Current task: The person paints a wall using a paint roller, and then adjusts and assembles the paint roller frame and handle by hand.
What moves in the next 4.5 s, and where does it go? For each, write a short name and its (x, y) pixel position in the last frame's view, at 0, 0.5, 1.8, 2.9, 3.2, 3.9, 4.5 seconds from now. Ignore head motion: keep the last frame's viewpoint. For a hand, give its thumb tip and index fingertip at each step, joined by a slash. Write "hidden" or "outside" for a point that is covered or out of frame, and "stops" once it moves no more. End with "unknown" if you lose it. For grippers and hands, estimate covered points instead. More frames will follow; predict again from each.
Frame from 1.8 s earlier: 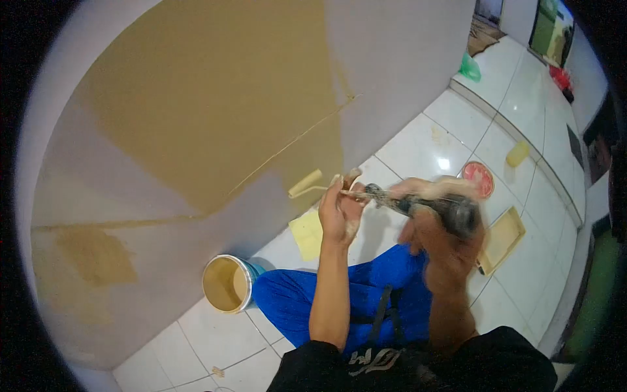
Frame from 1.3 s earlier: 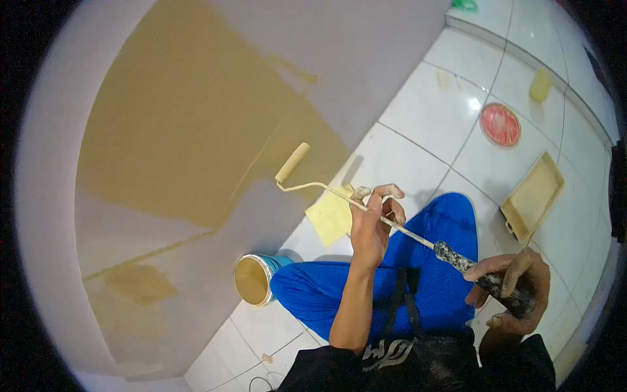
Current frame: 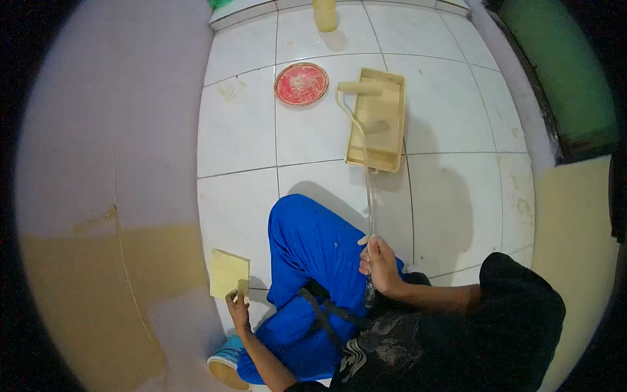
long-handled paint roller: (368, 186) (373, 209) (362, 215) (341, 277) (332, 275) (333, 279) (350, 245)
beige paint tray: (376, 121) (376, 121) (376, 121) (365, 148) (360, 150) (352, 165) (357, 159)
right hand: (376, 236)/(363, 246) (374, 235)/(363, 244) (362, 235)/(354, 245) (333, 294)/(329, 307) (328, 291)/(322, 307) (330, 289)/(328, 304) (347, 262)/(343, 276)

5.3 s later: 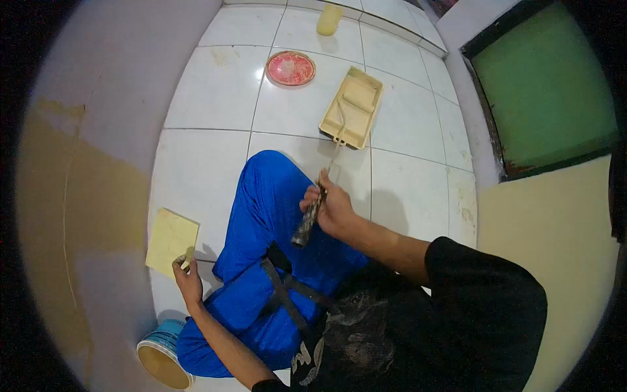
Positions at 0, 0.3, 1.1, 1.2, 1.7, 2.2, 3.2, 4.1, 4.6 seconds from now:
long-handled paint roller: (332, 162) (327, 179) (331, 174) (324, 199) (322, 187) (322, 188) (366, 172) (392, 156) (387, 159)
right hand: (324, 177)/(318, 194) (321, 194)/(314, 212) (326, 189)/(319, 207) (319, 207)/(313, 226) (316, 197)/(313, 212) (315, 207)/(310, 228) (373, 180)/(376, 205) (396, 168)/(399, 191) (394, 173)/(397, 196)

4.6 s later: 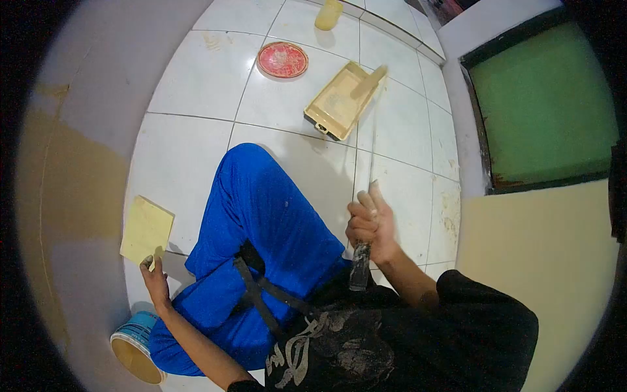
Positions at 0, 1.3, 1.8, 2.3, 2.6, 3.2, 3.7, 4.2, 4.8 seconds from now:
long-handled paint roller: (372, 167) hidden (350, 174) (359, 171) (352, 185) (354, 191) (370, 178) (376, 177) (204, 279)
blue paint bucket: (138, 346) (138, 346) (138, 346) (137, 350) (147, 365) (178, 387) stops

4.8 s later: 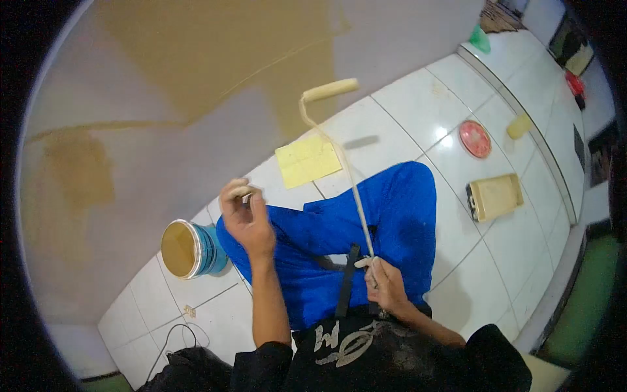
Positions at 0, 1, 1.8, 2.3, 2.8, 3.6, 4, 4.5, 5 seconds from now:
long-handled paint roller: (355, 193) (283, 170) (287, 177) (284, 176) (295, 165) (299, 174) (301, 175) (292, 164) (285, 162)
left hand: (257, 193)/(246, 187) (265, 149)/(282, 141) (272, 153)/(286, 150) (269, 150)/(283, 147) (281, 144)/(295, 143) (283, 149)/(297, 150) (285, 152)/(298, 154) (275, 140)/(290, 139) (267, 143)/(282, 140)
right hand: (378, 259)/(364, 266) (326, 233)/(321, 243) (323, 228)/(319, 240) (317, 231)/(314, 243) (334, 219)/(331, 231) (333, 222)/(332, 235) (333, 221)/(333, 233) (329, 219)/(328, 231) (332, 214)/(337, 226)

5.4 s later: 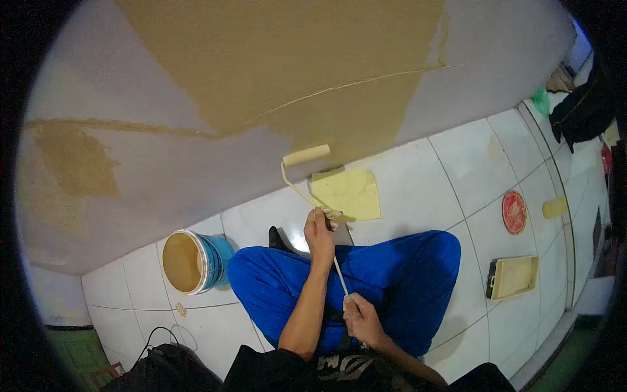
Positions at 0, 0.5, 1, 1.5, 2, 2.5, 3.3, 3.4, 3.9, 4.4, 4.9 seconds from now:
long-handled paint roller: (330, 245) (328, 246) (328, 231) (333, 231) (344, 246) (350, 234) (354, 262) (346, 268) (337, 278) (341, 258) (334, 259)
yellow sheet: (346, 195) (346, 195) (346, 195) (346, 195) (346, 195) (346, 195) (392, 210) stops
left hand: (320, 209)/(332, 210) (316, 208)/(330, 211) (316, 199)/(330, 200) (321, 201)/(337, 204) (331, 207)/(343, 212) (342, 211)/(337, 206) (320, 221)/(351, 218) (313, 228)/(342, 224) (317, 225)/(328, 228) (331, 217)/(344, 226) (320, 216)/(336, 225)
right hand: (348, 300)/(347, 312) (348, 300)/(349, 309) (352, 296)/(355, 306) (354, 297)/(356, 308) (360, 290)/(363, 304) (370, 293)/(371, 304) (361, 323)/(365, 323) (351, 327)/(354, 328) (367, 350)/(371, 345) (368, 334)/(372, 326) (361, 330)/(366, 318)

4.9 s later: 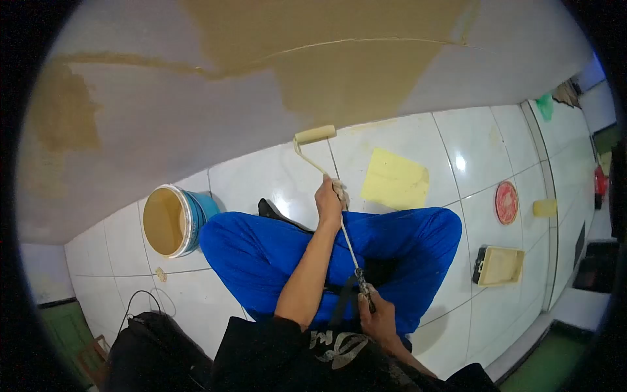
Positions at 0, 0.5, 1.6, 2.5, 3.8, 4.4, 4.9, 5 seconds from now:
long-handled paint roller: (341, 220) (340, 221) (350, 215) (370, 213) (385, 208) (434, 201) (403, 202) (398, 200)
left hand: (328, 175)/(344, 186) (328, 172)/(341, 184) (341, 172)/(355, 184) (353, 161)/(369, 173) (365, 159)/(379, 167) (411, 123)/(430, 141) (381, 151)/(394, 159) (379, 152)/(391, 159)
right hand: (365, 298)/(369, 286) (365, 299)/(367, 287) (368, 305)/(372, 294) (394, 297)/(396, 286) (409, 282)/(412, 273) (444, 310)/(442, 302) (431, 275)/(433, 267) (428, 272)/(430, 264)

